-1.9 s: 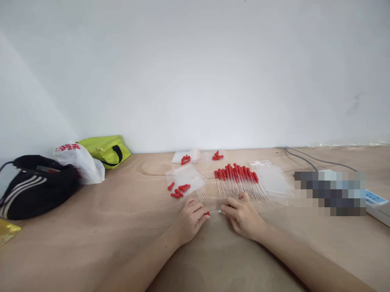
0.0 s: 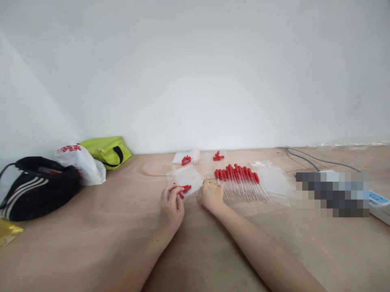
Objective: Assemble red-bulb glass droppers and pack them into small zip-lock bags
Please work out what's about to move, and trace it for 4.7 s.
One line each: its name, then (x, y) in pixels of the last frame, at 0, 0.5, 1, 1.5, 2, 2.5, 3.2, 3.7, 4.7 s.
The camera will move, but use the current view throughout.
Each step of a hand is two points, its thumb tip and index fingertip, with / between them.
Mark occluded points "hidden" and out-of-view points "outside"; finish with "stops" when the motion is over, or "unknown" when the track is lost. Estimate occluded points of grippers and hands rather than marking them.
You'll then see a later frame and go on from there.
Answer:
red rubber bulb: (180, 194) (189, 200) (198, 207) (201, 208) (206, 215) (204, 217) hidden hidden hidden
red rubber bulb: (177, 196) (177, 196) (177, 196) (177, 196) (177, 196) (177, 196) (179, 197) (180, 197) (192, 206)
clear glass dropper tube: (202, 194) (215, 192) (216, 205) (215, 209) (216, 213) (215, 216) (220, 187) (219, 183) hidden
left hand: (177, 195)/(184, 189) (191, 201)/(197, 199) (202, 208)/(200, 205) (204, 209)/(208, 208) (209, 215)/(211, 219) (209, 218)/(210, 221) (190, 198)/(189, 187) (186, 198)/(186, 193) (199, 207)/(196, 207)
right hand: (203, 190)/(205, 187) (221, 197)/(215, 196) (225, 210)/(223, 212) (224, 212)/(221, 215) (227, 210)/(220, 214) (222, 212)/(222, 222) (223, 187)/(220, 186) (217, 182)/(218, 182) (224, 202)/(218, 201)

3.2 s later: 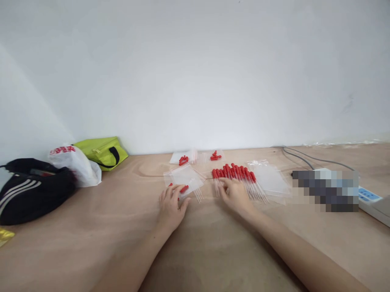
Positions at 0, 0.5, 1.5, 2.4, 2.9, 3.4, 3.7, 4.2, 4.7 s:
red rubber bulb: (176, 197) (178, 198) (189, 206) (200, 213) (200, 213) (200, 213) (200, 193) (225, 173) hidden
clear glass dropper tube: hidden hidden (213, 197) (210, 211) (211, 212) (209, 213) (212, 199) hidden hidden
left hand: (187, 198)/(186, 187) (183, 198)/(183, 194) (196, 207)/(193, 207) (201, 212)/(206, 214) (203, 213)/(205, 216) (203, 213)/(205, 215) (196, 202)/(194, 192) (185, 194)/(188, 188) (185, 193)/(185, 193)
right hand: (220, 187)/(218, 186) (215, 182)/(215, 182) (221, 202)/(215, 201) (221, 206)/(214, 210) (218, 210)/(216, 216) (214, 210)/(215, 218) (217, 199)/(217, 204) (224, 177)/(224, 178) (199, 190)/(201, 189)

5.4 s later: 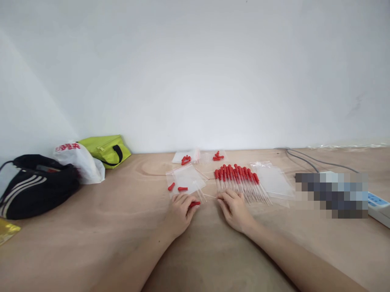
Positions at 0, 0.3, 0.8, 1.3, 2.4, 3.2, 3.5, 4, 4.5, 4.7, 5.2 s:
red rubber bulb: (194, 204) (200, 208) (202, 210) (204, 215) (202, 212) (202, 212) (209, 182) (231, 168) hidden hidden hidden
red rubber bulb: (183, 189) (183, 189) (183, 189) (183, 189) (183, 189) (183, 189) (183, 189) (183, 189) (184, 190) (185, 188) (193, 201)
clear glass dropper tube: (212, 196) (215, 205) (213, 209) (214, 212) (213, 210) (211, 212) (218, 192) hidden hidden hidden hidden
clear glass dropper tube: (202, 195) (202, 195) (202, 195) (202, 195) (202, 195) (202, 195) (202, 195) (202, 195) (202, 194) (202, 193) (214, 195)
left hand: (198, 205)/(197, 204) (203, 208)/(203, 209) (205, 210)/(208, 211) (207, 215)/(208, 220) (207, 213)/(206, 217) (208, 213)/(206, 215) (194, 197)/(190, 185) (180, 191)/(183, 187) (182, 192)/(184, 191) (183, 191)/(187, 186) (195, 201)/(196, 202)
right hand: (221, 200)/(216, 202) (226, 208)/(221, 210) (223, 209)/(217, 212) (224, 209)/(218, 213) (222, 208)/(220, 215) (217, 213)/(215, 220) (222, 196)/(222, 201) (232, 176)/(232, 173) (203, 190)/(205, 188) (202, 191)/(203, 188) (224, 202)/(216, 199)

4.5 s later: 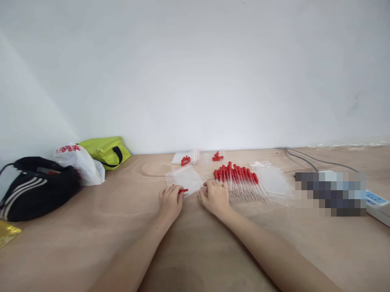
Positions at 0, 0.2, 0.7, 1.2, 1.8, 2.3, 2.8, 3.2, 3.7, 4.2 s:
red rubber bulb: (183, 191) (185, 189) (192, 202) (199, 204) (204, 212) (203, 214) (204, 213) (231, 169) hidden hidden
red rubber bulb: (171, 188) (171, 188) (171, 188) (171, 188) (171, 188) (171, 188) (171, 188) (172, 188) (173, 189) (189, 194)
clear glass dropper tube: (202, 195) (202, 194) (214, 196) (212, 205) (212, 210) (212, 212) (211, 213) (235, 182) hidden hidden
left hand: (182, 192)/(184, 191) (183, 191)/(187, 187) (195, 202)/(196, 202) (202, 207)/(203, 204) (205, 211)/(209, 217) (206, 215)/(206, 217) (207, 213)/(207, 215) (178, 189)/(178, 184) (173, 189)/(176, 185) (189, 194)/(191, 194)
right hand: (203, 190)/(205, 188) (202, 192)/(203, 189) (224, 202)/(216, 199) (222, 208)/(215, 207) (225, 206)/(212, 206) (224, 211)/(217, 214) (217, 212)/(215, 217) (238, 180)/(235, 176) (232, 179)/(232, 181) (201, 193)/(201, 188)

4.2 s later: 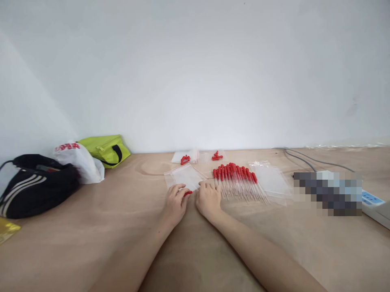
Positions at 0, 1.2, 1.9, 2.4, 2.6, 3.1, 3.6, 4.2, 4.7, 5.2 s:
red rubber bulb: (188, 193) (206, 212) (205, 214) (205, 197) (226, 173) hidden hidden hidden hidden hidden
clear glass dropper tube: (198, 195) (213, 210) (213, 214) (216, 203) (229, 186) hidden hidden hidden hidden hidden
small clear zip-lock bag: (186, 178) (186, 178) (186, 178) (186, 178) (186, 178) (196, 200) (194, 205) (224, 226) stops
left hand: (188, 193)/(190, 193) (206, 210)/(207, 215) (207, 213)/(207, 218) (198, 200)/(199, 194) (190, 193)/(188, 183) (205, 214)/(206, 203) (182, 200)/(179, 199) (203, 262)/(214, 239) (197, 212)/(202, 218) (223, 177)/(218, 180)
right hand: (200, 192)/(199, 187) (226, 207)/(214, 209) (220, 212)/(217, 219) (220, 203)/(219, 207) (231, 180)/(229, 177) (225, 178)/(225, 180) (206, 220)/(200, 211) (244, 238)/(236, 231) (220, 244)/(214, 209) (220, 243)/(213, 211)

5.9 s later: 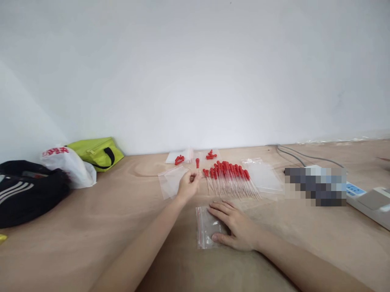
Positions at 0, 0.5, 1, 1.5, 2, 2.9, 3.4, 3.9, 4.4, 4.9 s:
small clear zip-lock bag: (216, 227) (215, 225) (213, 222) (211, 224) (212, 223) (211, 222) (211, 223) (207, 224) stops
red-bulb glass dropper: (197, 170) (177, 210) (192, 219) (202, 221) (208, 221) (205, 222) stops
red-bulb glass dropper: (207, 180) (207, 180) (207, 180) (207, 180) (207, 180) (196, 174) (168, 206) (197, 213) (158, 217) (182, 218)
left hand: (200, 175)/(200, 179) (185, 212)/(172, 198) (185, 221)/(191, 210) (192, 225)/(192, 210) (192, 228)/(197, 209) (195, 165)/(193, 167) (161, 201)/(157, 201) (186, 216)/(187, 215) (150, 215)/(149, 214) (172, 218)/(170, 215)
right hand: (213, 241)/(206, 211) (213, 236)/(207, 208) (214, 234)/(208, 208) (220, 240)/(212, 207) (225, 236)/(217, 206) (224, 237)/(216, 210) (224, 236)/(216, 210) (221, 238)/(213, 209) stops

